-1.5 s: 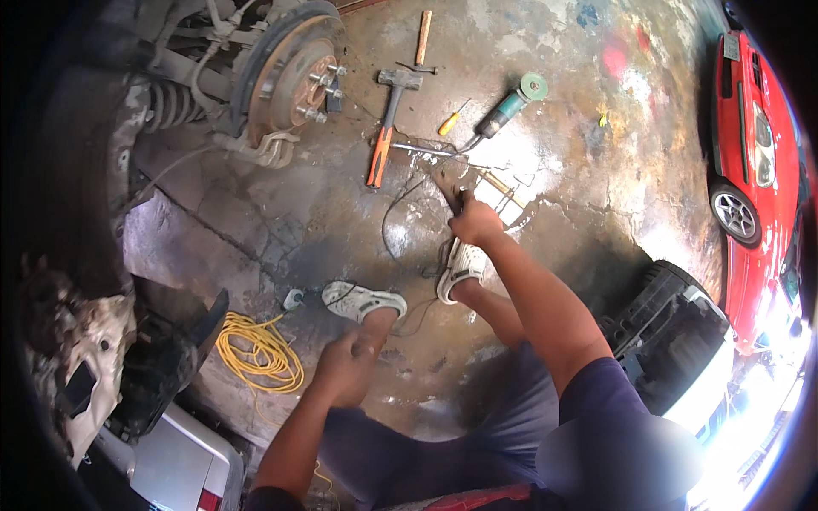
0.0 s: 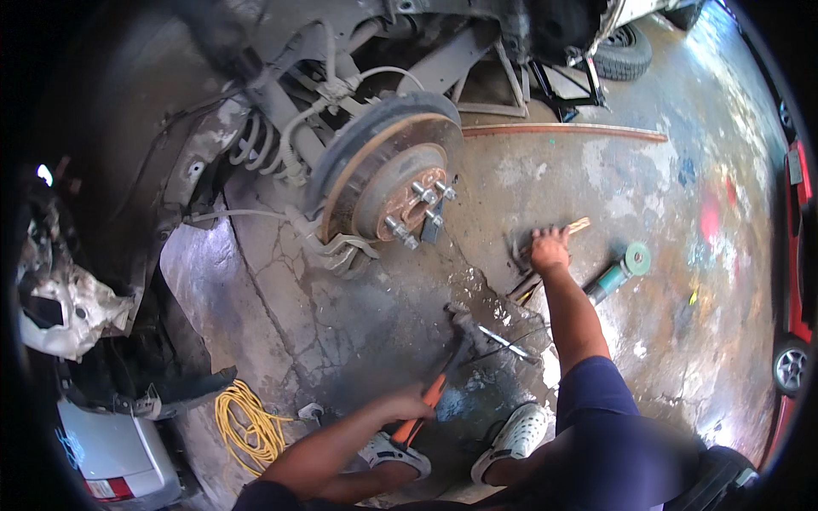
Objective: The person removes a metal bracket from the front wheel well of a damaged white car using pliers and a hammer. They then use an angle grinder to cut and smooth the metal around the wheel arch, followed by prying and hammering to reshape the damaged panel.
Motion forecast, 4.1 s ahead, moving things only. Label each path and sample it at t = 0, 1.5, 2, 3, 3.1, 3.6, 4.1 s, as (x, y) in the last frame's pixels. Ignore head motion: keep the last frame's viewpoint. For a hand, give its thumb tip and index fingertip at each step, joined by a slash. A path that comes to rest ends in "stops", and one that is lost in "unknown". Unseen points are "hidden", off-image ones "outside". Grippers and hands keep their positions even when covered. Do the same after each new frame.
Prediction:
orange-handled sledgehammer: (437, 381) (154, 400) (149, 410) (128, 420) (126, 423) (120, 425) (147, 427)
left hand: (439, 412)/(429, 394) (106, 306)/(123, 269) (98, 321)/(107, 273) (101, 314)/(115, 255) (99, 314)/(112, 253) (112, 307)/(126, 247) (222, 321)/(230, 277)

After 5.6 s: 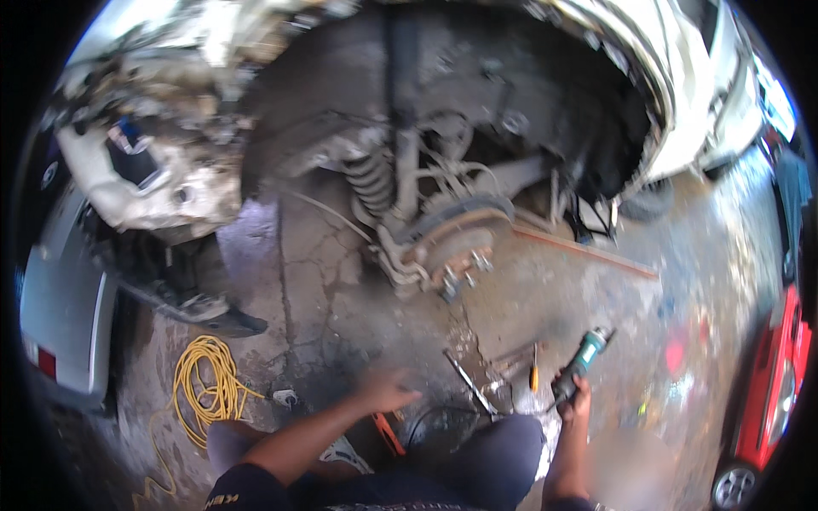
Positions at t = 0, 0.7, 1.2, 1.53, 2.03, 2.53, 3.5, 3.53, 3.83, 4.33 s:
green angle grinder: (582, 362) (581, 289) (608, 287) (582, 253) (572, 325) (321, 466) (157, 261) (156, 257) (179, 252) (178, 272)
left hand: (422, 399)/(418, 371) (534, 358)/(522, 295) (545, 387)/(539, 296) (538, 388)/(512, 292) (528, 478)/(510, 362) outside/(286, 490) (100, 321)/(109, 262) (100, 316)/(109, 256) (117, 321)/(125, 266) (99, 358)/(139, 341)
right hand: (579, 376)/(571, 365) (596, 276)/(591, 266) (663, 268)/(619, 247) (647, 241)/(579, 219) (501, 366)/(518, 293) (228, 504)/(262, 457) (120, 233)/(142, 240) (122, 228)/(143, 234) (139, 226)/(167, 237) (133, 250)/(178, 283)

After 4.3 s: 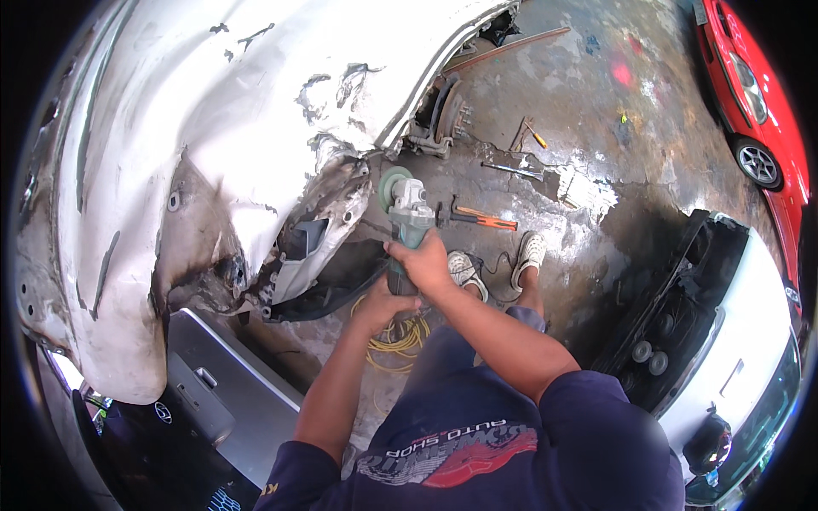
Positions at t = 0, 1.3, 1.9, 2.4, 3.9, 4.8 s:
green angle grinder: (408, 230) (420, 210) (417, 205) (414, 203) (413, 203) (423, 225)
left hand: (417, 302)/(415, 277) (465, 261)/(465, 246) (469, 254)/(462, 229) (468, 253)/(458, 226) (465, 239)/(457, 222) (476, 264)/(458, 236)
right hand: (390, 245)/(412, 232) (417, 239)/(440, 207) (419, 232)/(435, 196) (417, 232)/(434, 190) (418, 231)/(431, 191) (427, 253)/(441, 208)

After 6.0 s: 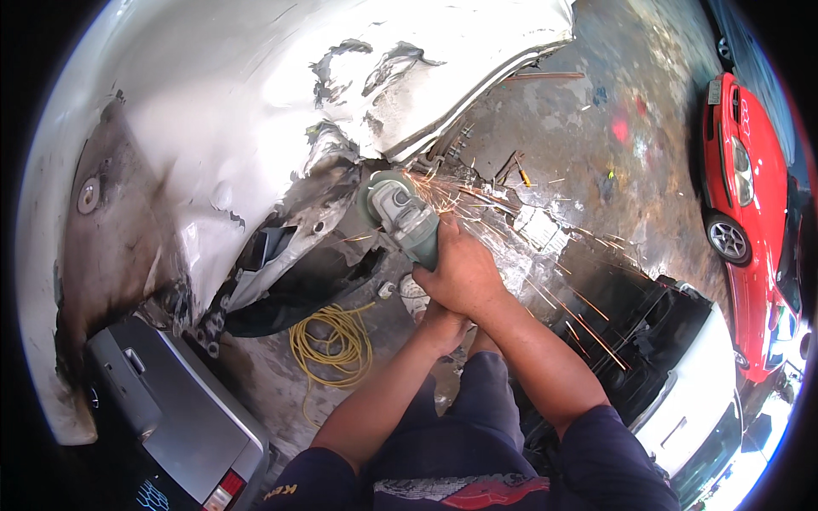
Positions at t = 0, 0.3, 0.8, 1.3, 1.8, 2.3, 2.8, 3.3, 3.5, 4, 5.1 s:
green angle grinder: (414, 231) (415, 228) (419, 226) (418, 224) (416, 223) (416, 234) (413, 263) (399, 263) (396, 258) stops
left hand: (478, 290)/(476, 267) (480, 286)/(478, 265) (485, 281)/(486, 265) (484, 283)/(484, 268) (484, 282)/(484, 265) (482, 294)/(483, 277) (430, 329)/(402, 297) (404, 337)/(367, 303) (403, 331)/(367, 297) (409, 326)/(371, 293) (405, 321)/(367, 288)
right hand: (423, 272)/(445, 230) (422, 271)/(448, 226) (426, 266)/(452, 220) (425, 266)/(453, 210) (423, 267)/(453, 213) (423, 279)/(450, 227) (403, 288)/(403, 266) (394, 271)/(375, 270) (391, 269)/(372, 269) (395, 263)/(376, 265) (392, 259)/(375, 258)

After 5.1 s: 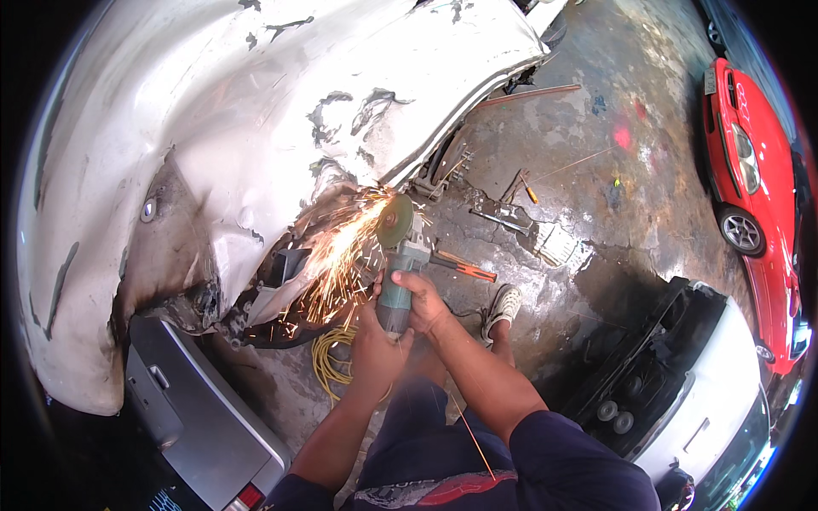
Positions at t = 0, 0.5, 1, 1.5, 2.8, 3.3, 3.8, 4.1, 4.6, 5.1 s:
green angle grinder: (401, 268) (402, 267) (401, 269) (406, 295) (408, 269) (406, 266) (403, 268) (401, 294) (409, 294) (425, 289)
left hand: (410, 331)/(375, 301) (409, 331)/(374, 300) (411, 332)/(376, 302) (421, 354)/(388, 329) (421, 326)/(387, 299) (417, 326)/(382, 298) (413, 325)/(380, 298) (418, 349)/(385, 325) (432, 356)/(411, 326) (452, 366)/(441, 321)
right hand: (395, 273)/(382, 275) (394, 273)/(381, 274) (393, 277)/(383, 277) (400, 305)/(390, 302) (403, 273)/(393, 272) (400, 272)/(389, 271) (396, 272)/(385, 271) (393, 301)/(387, 299) (396, 306)/(413, 287) (407, 307)/(442, 289)

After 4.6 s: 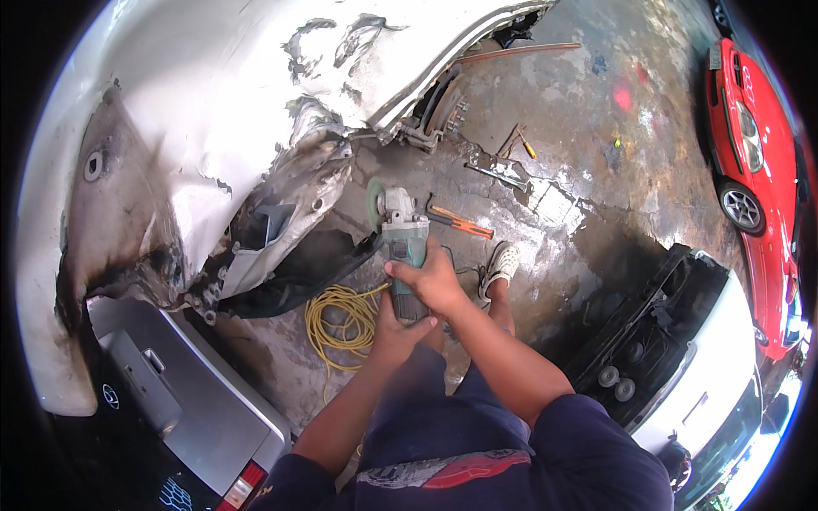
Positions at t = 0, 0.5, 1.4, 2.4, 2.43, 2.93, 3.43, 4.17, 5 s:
wooden-handled pick hammer: (445, 212) (445, 212) (445, 212) (445, 212) (445, 212) (445, 212) (445, 212) hidden (471, 170)
green angle grinder: (404, 249) (423, 244) (539, 219) (550, 121) (547, 123) (550, 135) (515, 221) stops
yellow-handled screwdriver: (527, 146) (527, 146) (527, 146) (527, 146) (527, 146) (527, 146) (518, 146) (490, 183) (431, 192)
left hand: (431, 318)/(406, 286) (452, 329)/(439, 280) (504, 271)/(488, 246) (448, 244)/(436, 229) (449, 247)/(437, 231) (447, 263)/(434, 250) (455, 264)/(445, 252) (490, 203)/(495, 191) (477, 166)/(481, 163)
right hand: (390, 264)/(407, 242) (401, 264)/(440, 244) (532, 227)/(531, 232) (551, 131)/(549, 130) (550, 131)/(548, 129) (548, 158)/(555, 151) (519, 156)/(523, 149) (456, 181)/(453, 174) (474, 186)/(479, 184)

